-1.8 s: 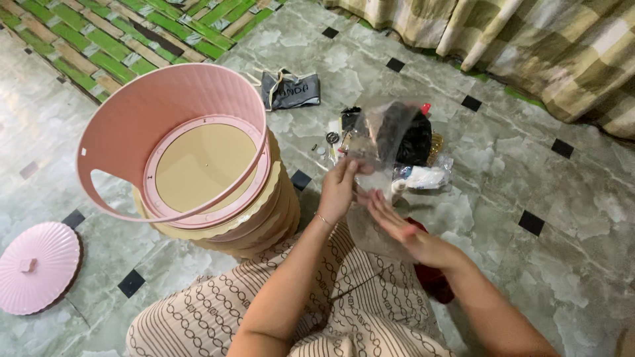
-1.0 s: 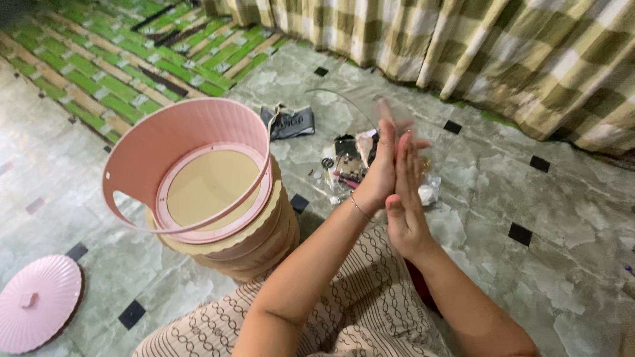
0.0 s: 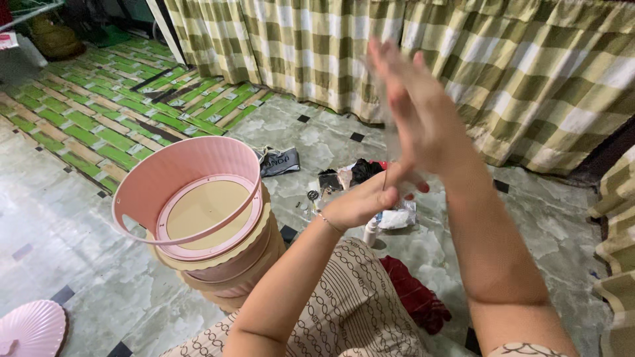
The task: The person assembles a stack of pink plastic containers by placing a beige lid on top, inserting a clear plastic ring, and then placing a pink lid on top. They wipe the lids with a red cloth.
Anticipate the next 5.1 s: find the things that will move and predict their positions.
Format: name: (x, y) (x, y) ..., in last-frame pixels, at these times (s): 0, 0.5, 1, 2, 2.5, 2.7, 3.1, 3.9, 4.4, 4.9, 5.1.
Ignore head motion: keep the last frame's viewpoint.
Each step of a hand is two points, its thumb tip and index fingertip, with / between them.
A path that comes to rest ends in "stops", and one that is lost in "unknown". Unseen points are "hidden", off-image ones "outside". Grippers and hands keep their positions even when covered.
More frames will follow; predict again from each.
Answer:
clear curved plastic panel: (392, 124) (369, 126) (396, 106) (361, 158) (390, 170) (369, 164) (357, 172) (342, 178) (354, 229) (285, 174) (220, 187)
left hand: (386, 189)/(426, 169) (332, 141)/(381, 96) (398, 173)/(430, 155) (328, 169)/(365, 130) (374, 230)/(402, 175) (344, 206)/(385, 169) (350, 197)/(366, 154) (343, 209)/(354, 210) (317, 172)/(318, 188) (164, 168)/(194, 185) (81, 186)/(118, 205)
right hand: (395, 105)/(372, 58) (362, 178)/(365, 141) (406, 116)/(395, 66) (353, 197)/(346, 165) (365, 109)/(362, 86) (359, 187)/(363, 144) (401, 205)/(405, 188) (364, 208)/(365, 204) (381, 263)/(405, 257) (350, 169)/(362, 126) (306, 150)/(300, 99)

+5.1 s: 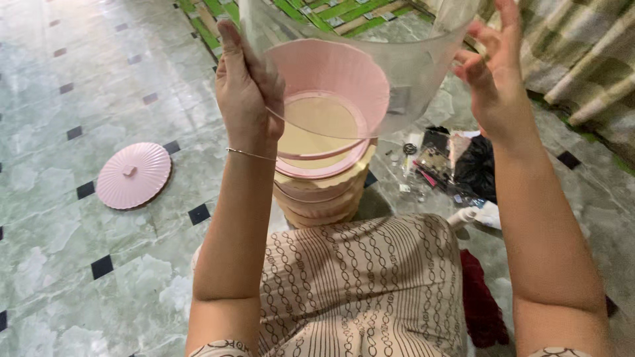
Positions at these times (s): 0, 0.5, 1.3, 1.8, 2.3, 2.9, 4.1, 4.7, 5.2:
clear curved plastic panel: (352, 87) (321, 96) (318, 145) (334, 170) (338, 180) (333, 164) (327, 54) (288, 123) (305, 160)
left hand: (221, 30)/(248, 67) (203, 43)/(231, 63) (211, 44)/(228, 76) (234, 60)/(240, 98) (242, 64)/(244, 97) (222, 40)/(234, 80) (268, 24)/(276, 13) (251, 86)/(233, 33) (248, 127)/(256, 118)
right hand: (481, 78)/(499, 1) (411, 69)/outside (374, 131)/(386, 35) (417, 139)/(403, 107) (437, 173)/(426, 139) (442, 139)/(430, 109) (363, 11)/(369, 9) (389, 132)/(378, 120) (357, 177)/(346, 161)

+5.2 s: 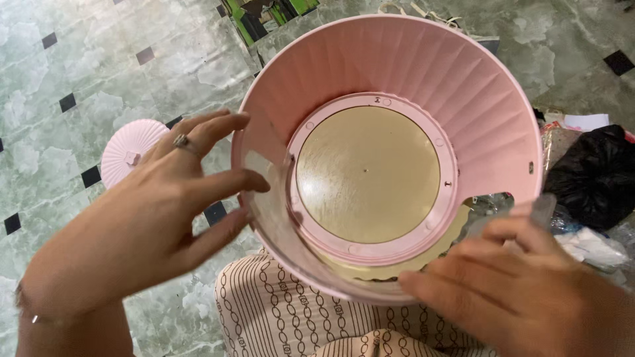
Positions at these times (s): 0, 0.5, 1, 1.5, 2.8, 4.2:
clear curved plastic panel: (347, 286) (363, 280) (370, 274) (370, 276) (369, 277) (376, 280)
left hand: (245, 213)/(259, 188) (252, 219)/(256, 193) (256, 236)/(253, 204) (258, 242)/(250, 209) (269, 262)/(248, 218) (283, 275)/(260, 229)
right hand: (440, 324)/(417, 276) (436, 313)/(414, 281) (448, 296)/(419, 277) (474, 287)/(424, 272) (476, 299)/(432, 274) (449, 296)/(436, 278)

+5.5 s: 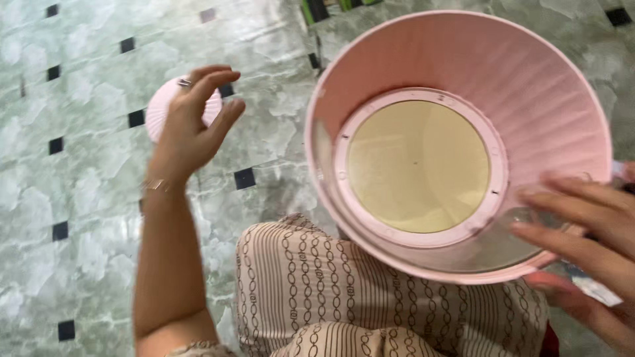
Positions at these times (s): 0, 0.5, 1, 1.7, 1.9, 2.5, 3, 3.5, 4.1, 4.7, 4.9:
clear curved plastic panel: (427, 258) (438, 273) stops
pink fluted lid: (179, 109) (179, 109) (186, 112) (210, 132) (224, 134) (262, 185) (261, 202) (261, 202) (261, 202) (261, 202) (257, 188)
left hand: (237, 112)/(231, 86) (222, 138)/(198, 124) (206, 114)/(183, 106) (214, 128)/(202, 123) (227, 134)/(215, 122) (267, 173)/(253, 156) (328, 72)/(304, 12) (349, 79)/(360, 37) (358, 80)/(353, 57) (259, 147)/(248, 139) (257, 197)/(234, 197)

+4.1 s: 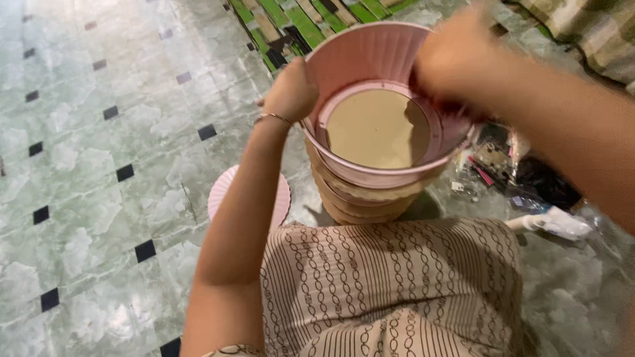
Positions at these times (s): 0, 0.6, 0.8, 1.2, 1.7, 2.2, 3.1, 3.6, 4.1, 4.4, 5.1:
pink fluted lid: (248, 201) (248, 201) (243, 202) (245, 197) (198, 78) (344, 81) (381, 95) (375, 93) (354, 80) stops
dark red cloth: (442, 89) (561, 292) (540, 284) stops
stack of pink and beige containers: (375, 132) (375, 132) (375, 132) (375, 132) (375, 132) (375, 132) (375, 132) (375, 132) (364, 181) (348, 166) (338, 162)
left hand: (307, 84)/(302, 72) (241, 162)/(230, 161) (242, 215)/(221, 222) (236, 206)/(221, 220) (132, 131)/(145, 116) (240, 83)/(259, 76) (319, 119)/(278, 104) (298, 116)/(287, 95) (303, 165)/(296, 148) (291, 121)/(291, 106) (261, 89)/(265, 82)
right hand: (440, 87)/(451, 87) (574, 278)/(564, 250) (520, 234)/(523, 203) (469, 146)/(445, 133) (476, 126)/(461, 113) (494, 46)/(466, 32) (432, 68)/(439, 38) (452, 70)/(442, 39) (439, 99)/(418, 94) (424, 138)/(419, 126) (405, 168)/(420, 146)

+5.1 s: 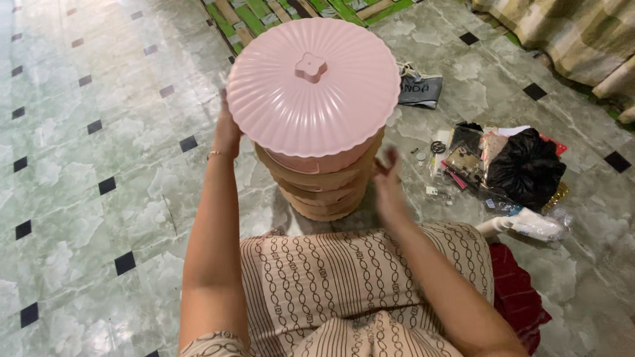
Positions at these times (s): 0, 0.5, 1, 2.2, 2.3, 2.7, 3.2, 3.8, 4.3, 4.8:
dark red cloth: (516, 296) (515, 294) (489, 144) (317, 93) (322, 70) (364, 46) (347, 123) (469, 145) (469, 157) (253, 135)
left hand: (237, 101)/(243, 94) (301, 96)/(288, 56) (308, 102)/(283, 62) (286, 82)/(251, 38) (311, 92)/(261, 37) (313, 101)/(279, 68) (274, 94)/(236, 85) (469, 156)/(420, 78) (463, 176)/(468, 149) (241, 64)/(243, 63)
right hand: (380, 175)/(395, 153) (484, 282)/(508, 279) (518, 172)/(533, 134) (297, 90)/(276, 61) (303, 70)/(288, 42) (371, 58)/(369, 26) (352, 118)/(341, 96) (462, 116)/(505, 55) (441, 178)/(495, 115) (269, 166)/(244, 151)

